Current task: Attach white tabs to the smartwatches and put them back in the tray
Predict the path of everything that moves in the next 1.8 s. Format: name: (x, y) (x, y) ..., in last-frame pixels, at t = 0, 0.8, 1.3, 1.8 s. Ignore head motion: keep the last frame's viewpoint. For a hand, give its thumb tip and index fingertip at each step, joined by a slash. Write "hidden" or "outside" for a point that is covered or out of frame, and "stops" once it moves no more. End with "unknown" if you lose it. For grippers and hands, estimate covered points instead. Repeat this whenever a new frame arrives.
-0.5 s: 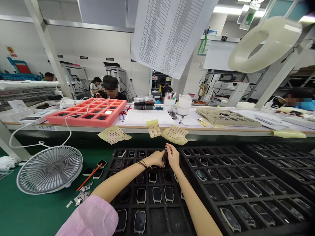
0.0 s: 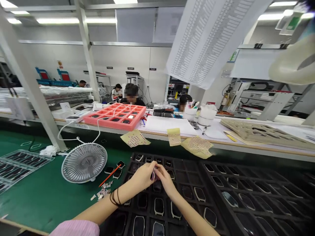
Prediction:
stack of purple smartwatches: (154, 174) (136, 177) (134, 180) (133, 183)
small white tab: hidden (107, 187) (120, 184) (127, 183)
left hand: (153, 177)/(158, 167) (107, 190)/(108, 188) (119, 184)/(119, 188) (128, 183)/(125, 190)
right hand: (155, 169)/(153, 166) (137, 170)/(132, 172) (137, 172)/(131, 172) (134, 176)/(130, 173)

